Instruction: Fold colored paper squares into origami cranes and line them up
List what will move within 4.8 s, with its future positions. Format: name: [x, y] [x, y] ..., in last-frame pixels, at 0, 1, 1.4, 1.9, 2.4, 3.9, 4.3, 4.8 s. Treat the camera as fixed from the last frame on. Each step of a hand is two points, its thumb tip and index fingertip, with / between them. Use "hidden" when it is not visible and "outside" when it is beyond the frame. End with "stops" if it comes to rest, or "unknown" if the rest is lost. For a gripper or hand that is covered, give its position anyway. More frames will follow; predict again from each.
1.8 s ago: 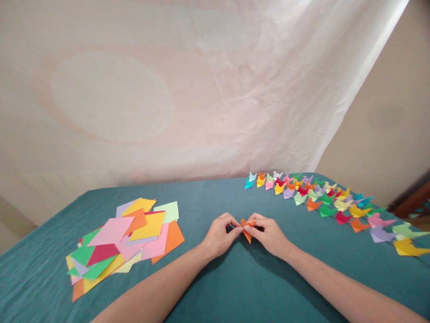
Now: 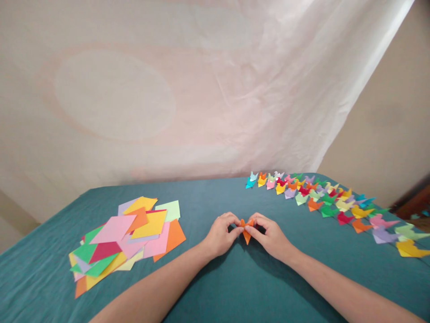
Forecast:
orange origami crane: [247, 231] [247, 230] [247, 230] [247, 232] [247, 232] [245, 227] [243, 226] [241, 221]

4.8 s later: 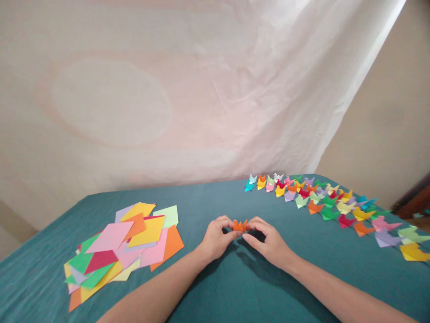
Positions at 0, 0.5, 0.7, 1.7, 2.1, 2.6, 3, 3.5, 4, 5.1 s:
orange origami crane: [240, 227] [245, 224] [243, 224] [244, 234] stops
left hand: [243, 233]/[240, 234] [242, 231]/[240, 224] [239, 227]/[238, 224] [241, 237]/[242, 236] [241, 240]/[244, 233] [237, 240]/[241, 227] [237, 239]/[241, 230] stops
right hand: [247, 235]/[246, 233] [251, 229]/[251, 234] [250, 229]/[250, 235] [246, 239]/[245, 237] [243, 245]/[239, 231] [246, 243]/[241, 228] [251, 238]/[246, 233] [257, 236]/[248, 234] [258, 190]/[250, 187] [249, 182]/[245, 180]

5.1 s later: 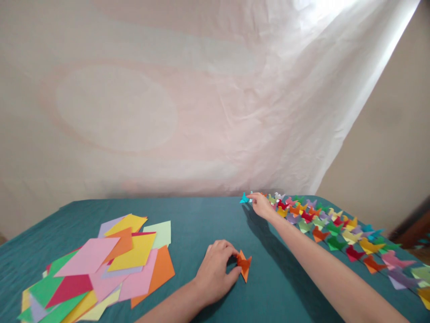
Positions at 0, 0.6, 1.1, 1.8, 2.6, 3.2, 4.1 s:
orange origami crane: [245, 265] [244, 263] [246, 256] [253, 203] stops
left hand: [239, 269]/[241, 261] [240, 269]/[241, 261] [231, 267]/[237, 255] [225, 267]/[234, 258] [226, 266]/[236, 261] [218, 270]/[226, 263] [134, 262]/[144, 238]
right hand: [251, 199]/[246, 197] [252, 267]/[246, 262] [255, 251]/[253, 256] [258, 202]/[257, 206] [265, 230]/[265, 231] [258, 290]/[259, 294] [255, 293]/[261, 299]

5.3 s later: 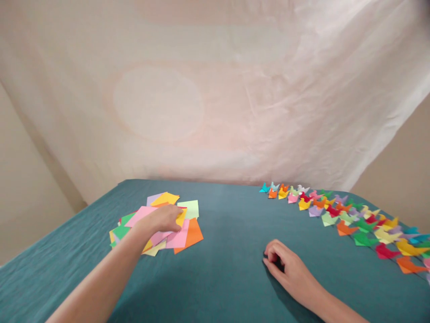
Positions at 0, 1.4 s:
left hand: [178, 227]/[183, 218] [176, 248]/[189, 230]

